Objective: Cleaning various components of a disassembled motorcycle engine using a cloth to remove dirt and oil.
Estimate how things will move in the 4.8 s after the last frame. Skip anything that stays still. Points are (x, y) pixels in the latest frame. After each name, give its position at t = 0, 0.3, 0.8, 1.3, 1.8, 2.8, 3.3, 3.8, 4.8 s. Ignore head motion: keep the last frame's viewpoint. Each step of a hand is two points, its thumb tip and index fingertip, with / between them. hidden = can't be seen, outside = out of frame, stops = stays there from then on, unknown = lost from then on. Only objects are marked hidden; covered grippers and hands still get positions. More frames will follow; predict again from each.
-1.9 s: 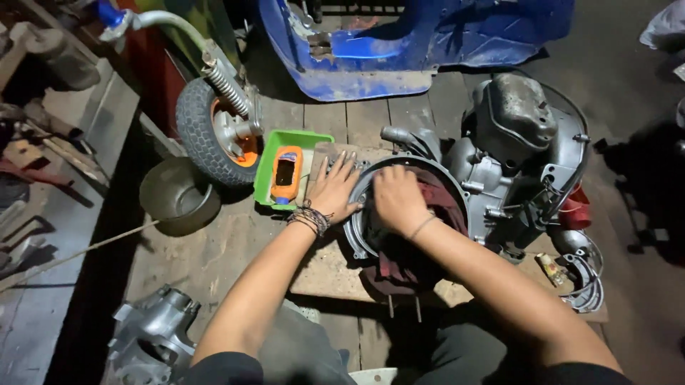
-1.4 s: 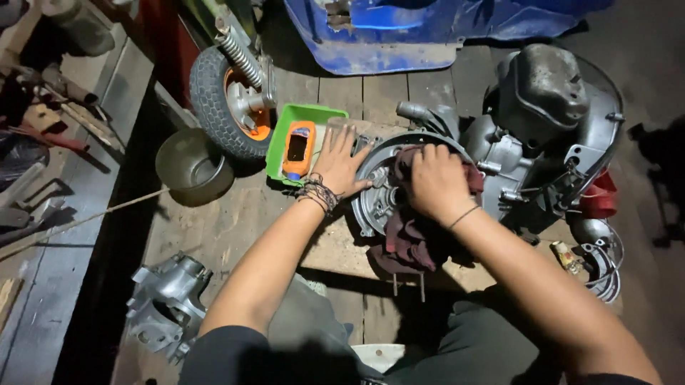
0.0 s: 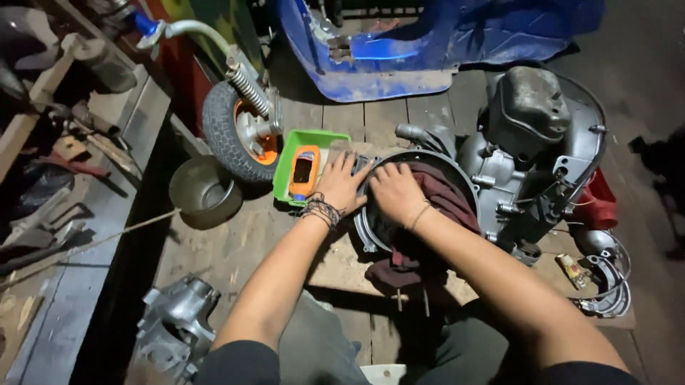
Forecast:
maroon cleaning cloth: (426, 227) (419, 240) (426, 228) (416, 243) (420, 242) (429, 234) (427, 259) (420, 265) (420, 260)
right hand: (378, 189)/(377, 184) (427, 192)/(427, 177) (382, 184)/(383, 182) (424, 179)/(426, 179) (394, 182)/(395, 177) (432, 244)/(411, 209) (443, 222)/(429, 186) (429, 213)/(428, 176) (418, 210)/(437, 172)

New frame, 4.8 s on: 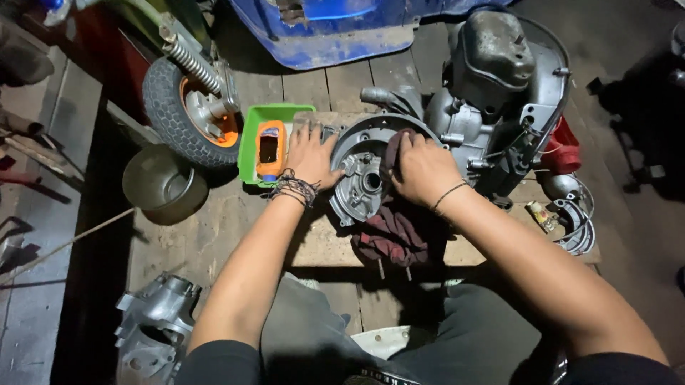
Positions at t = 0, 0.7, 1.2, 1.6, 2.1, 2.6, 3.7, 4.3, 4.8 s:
maroon cleaning cloth: (398, 227) (394, 223) (398, 225) (395, 222) (401, 247) (428, 173) (336, 161) (341, 132) (368, 171)
left hand: (343, 173)/(335, 136) (349, 168)/(332, 145) (350, 166)/(333, 141) (349, 166)/(331, 143) (349, 168)/(331, 145) (355, 159)/(337, 117) (320, 120)/(321, 104) (285, 109)/(293, 111) (358, 141)/(358, 131)
right hand: (391, 176)/(407, 134) (379, 162)/(397, 125) (391, 165)/(400, 124) (405, 166)/(412, 131) (421, 226)/(410, 199) (471, 122)/(455, 92) (353, 172)/(352, 161) (423, 96)/(420, 98) (389, 130)/(385, 118)

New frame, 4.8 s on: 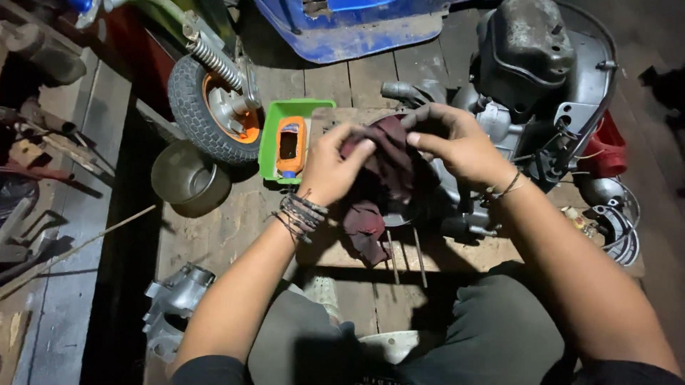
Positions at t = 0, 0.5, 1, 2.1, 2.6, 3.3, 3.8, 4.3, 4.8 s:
maroon cleaning cloth: (383, 176) (346, 178) (378, 166) (377, 167) (380, 161) (385, 174) (375, 170) (375, 182) (379, 185)
left hand: (373, 144)/(373, 134) (396, 141)/(393, 132) (450, 211)/(445, 207) (435, 215)/(440, 203) (437, 202)/(440, 190) (446, 221)/(451, 206) (451, 189)/(449, 173) (444, 147)/(436, 133) (471, 153)/(437, 139)
right hand: (406, 133)/(402, 120) (471, 168)/(465, 133) (466, 160)/(464, 138) (468, 140)/(460, 134) (463, 141)/(462, 135) (463, 152)/(461, 135) (461, 146)/(460, 136) (462, 146)/(465, 138) (468, 157)/(463, 145)

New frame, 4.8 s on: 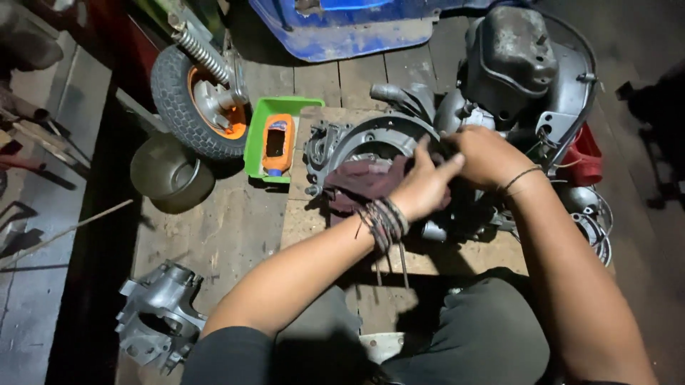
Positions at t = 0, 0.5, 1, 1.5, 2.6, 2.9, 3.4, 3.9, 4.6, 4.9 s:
maroon cleaning cloth: (366, 184) (363, 181) (400, 153) (374, 184) (389, 171) (396, 169) (378, 169) (421, 154) (388, 201) (382, 202)
left hand: (456, 155)/(424, 140) (429, 116)/(410, 128) (366, 82)/(375, 98) (467, 148)/(444, 131) (415, 140)/(377, 108) (400, 158)/(403, 127) (377, 127)/(397, 113) (411, 164)/(415, 143) (335, 133)/(300, 121) (325, 154)/(292, 156)
right hand: (454, 160)/(449, 148) (459, 162)/(446, 146) (460, 164)/(456, 147) (457, 158)/(448, 144) (459, 161)/(451, 140) (438, 154)/(441, 128) (423, 142)/(429, 133) (466, 101)/(451, 103) (446, 156)/(483, 157) (430, 163)/(475, 169)

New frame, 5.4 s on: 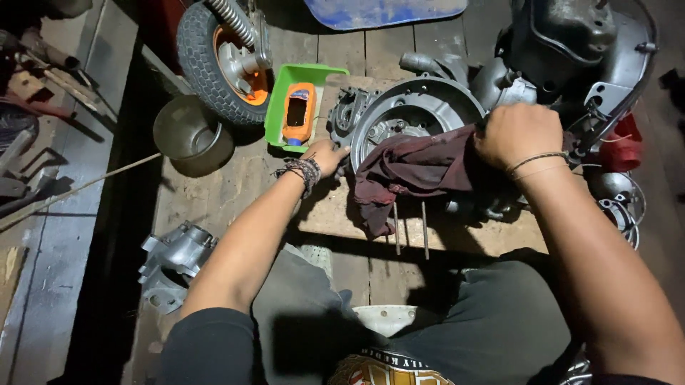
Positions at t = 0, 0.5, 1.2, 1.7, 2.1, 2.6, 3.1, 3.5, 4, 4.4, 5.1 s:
maroon cleaning cloth: (412, 168) (411, 166) (390, 157) (401, 150) (401, 150) (403, 82) (310, 158) (356, 160) (337, 160) (343, 160) (349, 169)
left hand: (350, 146)/(333, 156) (340, 138)/(335, 145) (326, 121)/(321, 126) (331, 111)/(325, 119) (345, 110)/(320, 98) (293, 96)/(296, 78) (206, 156)/(200, 151) (339, 136)/(334, 117) (404, 141)/(403, 136) (427, 167)/(439, 147) (435, 157)/(436, 133)
right hand: (477, 133)/(505, 127) (472, 132)/(497, 131) (450, 131)/(480, 136) (453, 125)/(471, 135) (485, 90)/(485, 105) (579, 28)/(555, 26) (425, 126)/(419, 115) (429, 146)/(423, 124) (456, 139)/(448, 111) (456, 145)/(467, 114) (462, 121)/(463, 116)

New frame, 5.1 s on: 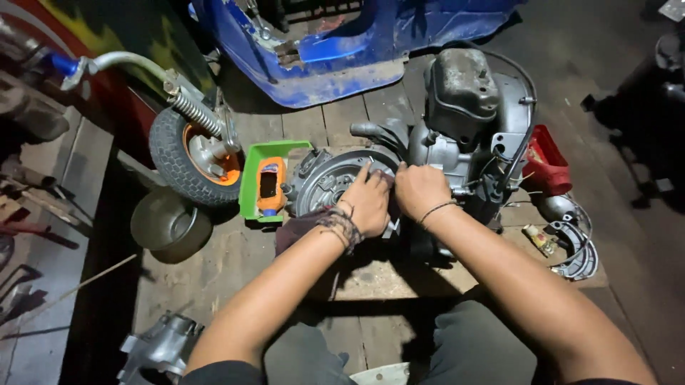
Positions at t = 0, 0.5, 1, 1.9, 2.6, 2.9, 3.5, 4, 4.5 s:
maroon cleaning cloth: (312, 233) (309, 231) (304, 231) (305, 230) (295, 227) (298, 226) (291, 229) (306, 234) (293, 236)
left hand: (388, 209)/(386, 188) (386, 225)/(385, 213) (381, 215)/(369, 186) (386, 213)/(384, 193) (385, 207)/(382, 183) (381, 199)/(376, 185) (348, 245)/(349, 246) (368, 242)/(377, 226) (362, 219)/(369, 206)

